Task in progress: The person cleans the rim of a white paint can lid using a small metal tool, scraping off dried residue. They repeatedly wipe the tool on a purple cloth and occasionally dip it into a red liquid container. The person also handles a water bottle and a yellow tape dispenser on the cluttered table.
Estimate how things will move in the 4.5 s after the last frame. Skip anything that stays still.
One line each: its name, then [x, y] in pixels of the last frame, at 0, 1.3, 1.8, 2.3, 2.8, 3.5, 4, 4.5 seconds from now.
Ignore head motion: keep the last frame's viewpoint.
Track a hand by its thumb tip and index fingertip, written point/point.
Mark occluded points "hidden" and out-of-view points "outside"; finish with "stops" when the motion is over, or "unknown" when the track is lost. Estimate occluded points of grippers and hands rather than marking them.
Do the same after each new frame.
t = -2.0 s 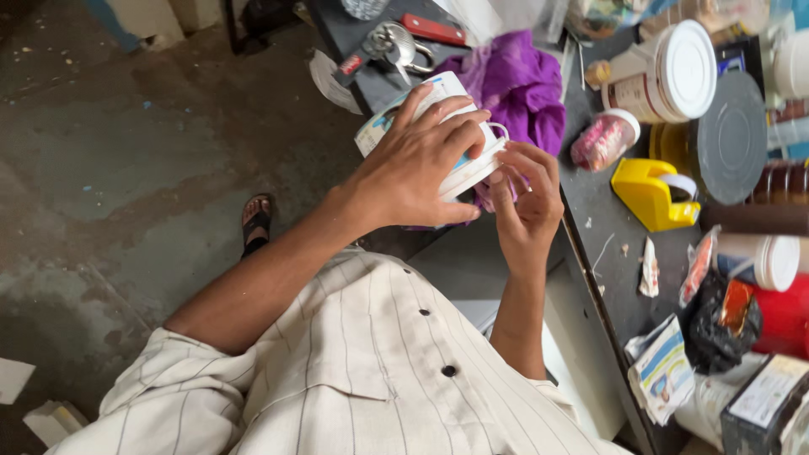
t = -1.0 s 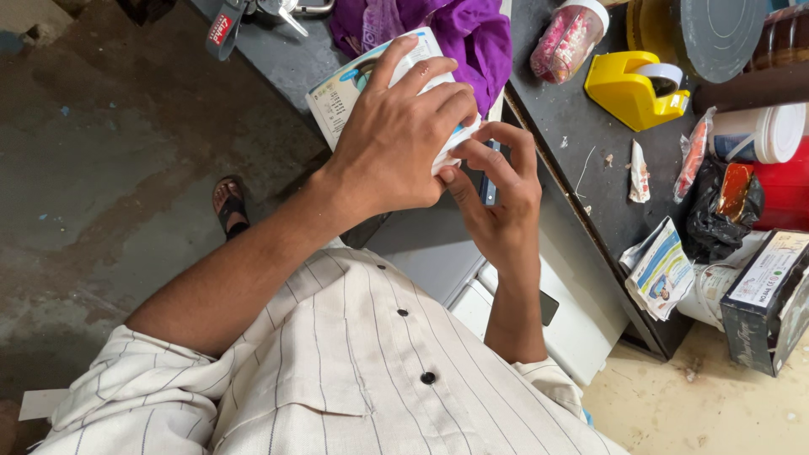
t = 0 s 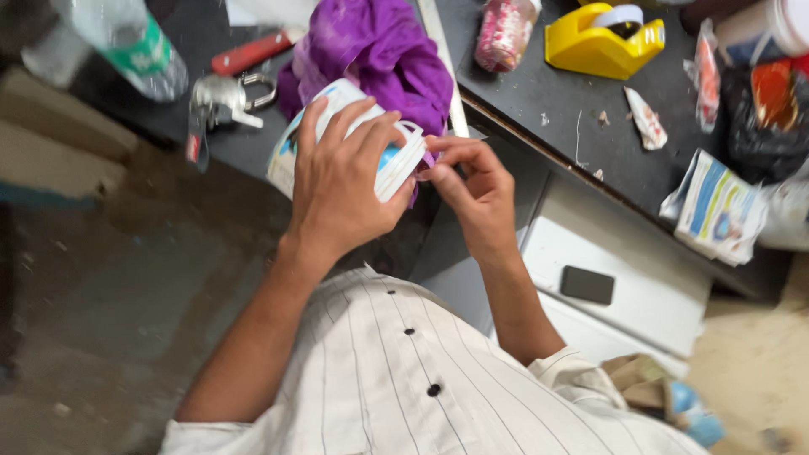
white lidded tub with blue label: [344, 142] [537, 170] outside hidden hidden hidden hidden hidden
left hand: [407, 176]/[398, 124] [394, 101]/[401, 76] [381, 99]/[409, 92] [385, 151]/[381, 143] [274, 186]/[304, 160] [2, 232]/[87, 129] [42, 247]/[139, 217] [44, 190]/[54, 161]
right hand: [435, 173]/[440, 165] [606, 195]/[605, 141] outside [656, 123]/[647, 128] [489, 140]/[421, 141] [58, 345]/outside [260, 133]/[258, 85] [373, 150]/[380, 122]

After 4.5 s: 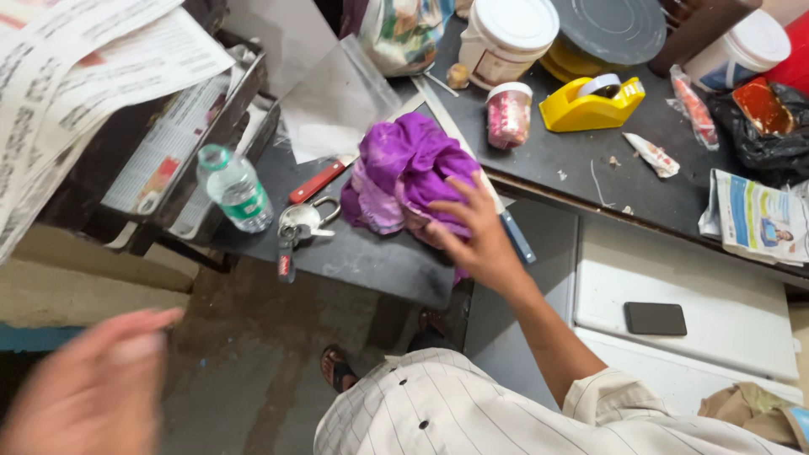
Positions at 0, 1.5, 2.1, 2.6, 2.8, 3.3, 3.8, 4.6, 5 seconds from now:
white tub with maroon and cream label: [501, 48] [508, 42] [387, 228] [406, 236] [411, 242] [378, 261] [380, 267] [371, 323] [370, 331]
round white lid with stained rim: [516, 16] [520, 9] [416, 205] [447, 220] [463, 225] [496, 205] [498, 211] [480, 196] [456, 201]
right hand: [432, 232]/[433, 209] [547, 27]/[543, 28] [452, 197]/[430, 184] [446, 256]/[458, 245] [475, 251]/[477, 248] [558, 204]/[544, 197] [563, 216]/[551, 206] [546, 196]/[534, 189] [521, 204]/[513, 194]

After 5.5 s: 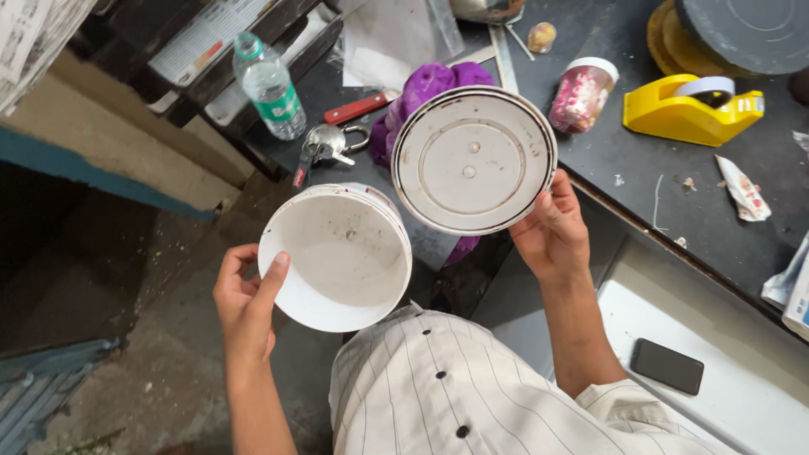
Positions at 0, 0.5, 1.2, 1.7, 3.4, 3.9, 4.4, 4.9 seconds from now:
white tub with maroon and cream label: [338, 255] [361, 196] [390, 199] [411, 200] [411, 200] [413, 200] [593, 43] [525, 56]
round white lid with stained rim: [473, 161] [466, 200] [409, 220] [243, 246] hidden [230, 206] [162, 270] [158, 311]
left hand: [282, 259]/[268, 250] [335, 223]/[329, 220] [309, 248]/[336, 233] [140, 255]/[182, 215] unknown
right hand: [545, 194]/[540, 178] [546, 210]/[516, 173] [485, 223]/[460, 204] [500, 190]/[477, 193] [608, 182]/[592, 180] [469, 216]/[483, 191] [636, 106]/[623, 95] [558, 72]/[567, 72]

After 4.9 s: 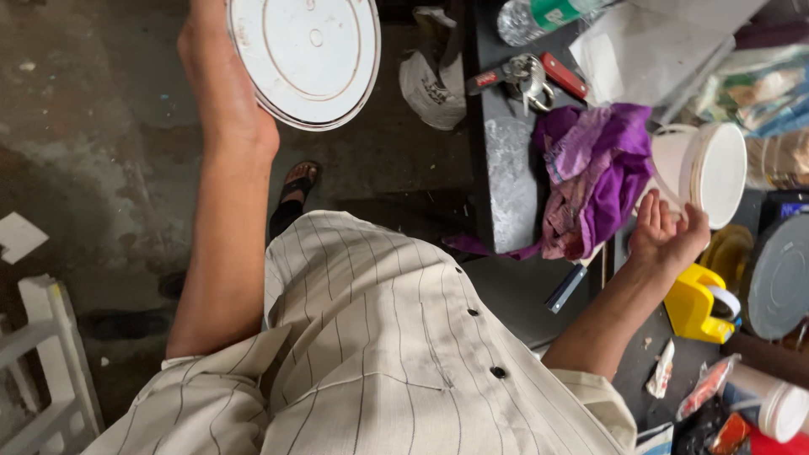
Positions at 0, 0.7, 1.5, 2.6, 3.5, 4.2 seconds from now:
round white lid with stained rim: [306, 51] outside outside hidden outside hidden
right hand: [693, 205]/[682, 207] [497, 137]/[502, 133] [240, 17]/[245, 25] unknown

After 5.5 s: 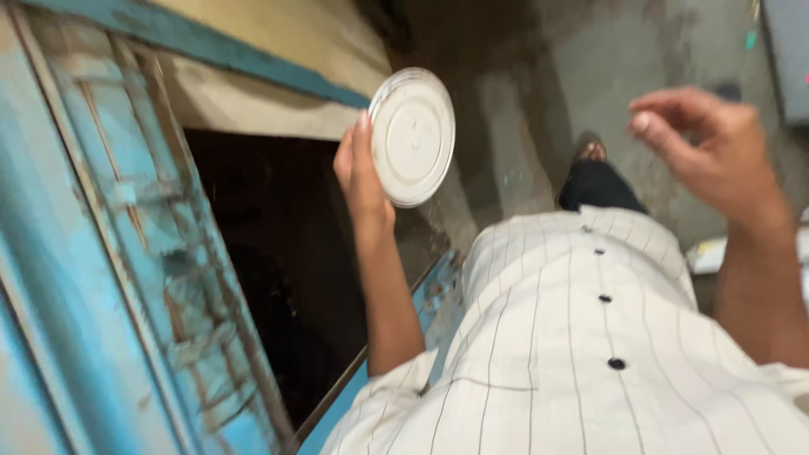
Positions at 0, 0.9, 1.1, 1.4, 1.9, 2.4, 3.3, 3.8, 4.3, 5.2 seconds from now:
round white lid with stained rim: [411, 138] outside outside outside outside outside outside outside outside outside
left hand: [359, 121]/[377, 119] outside outside outside outside outside outside outside outside outside
right hand: [638, 127]/[637, 112] outside outside outside outside outside outside outside outside outside

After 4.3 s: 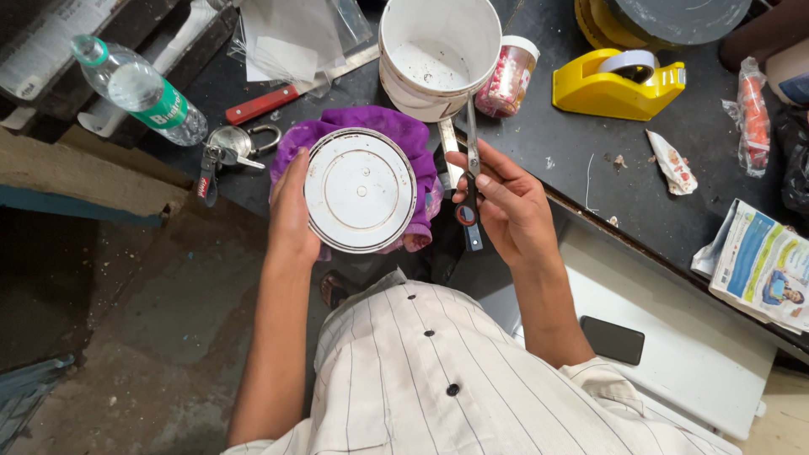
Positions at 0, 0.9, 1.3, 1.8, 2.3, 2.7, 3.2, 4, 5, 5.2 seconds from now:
small black-handled scissors: [471, 167] [437, 190] [440, 186] [439, 183] [427, 174] [429, 160] [427, 176] [421, 162] [397, 139] [390, 135]
left hand: [298, 153]/[318, 145] [304, 161]/[320, 156] [305, 162]/[321, 159] [312, 163]/[328, 167] [328, 160]/[329, 157] [332, 155]/[334, 154] [335, 155]/[336, 153] [337, 161]/[342, 157] stops
right hand: [482, 179]/[473, 140] [457, 205]/[441, 174] [444, 197]/[442, 173] [442, 188]/[447, 182] [431, 180]/[439, 178] [428, 164]/[431, 164] [428, 182]/[434, 183] [420, 166]/[424, 164] [398, 145]/[401, 140] [392, 141]/[397, 135]

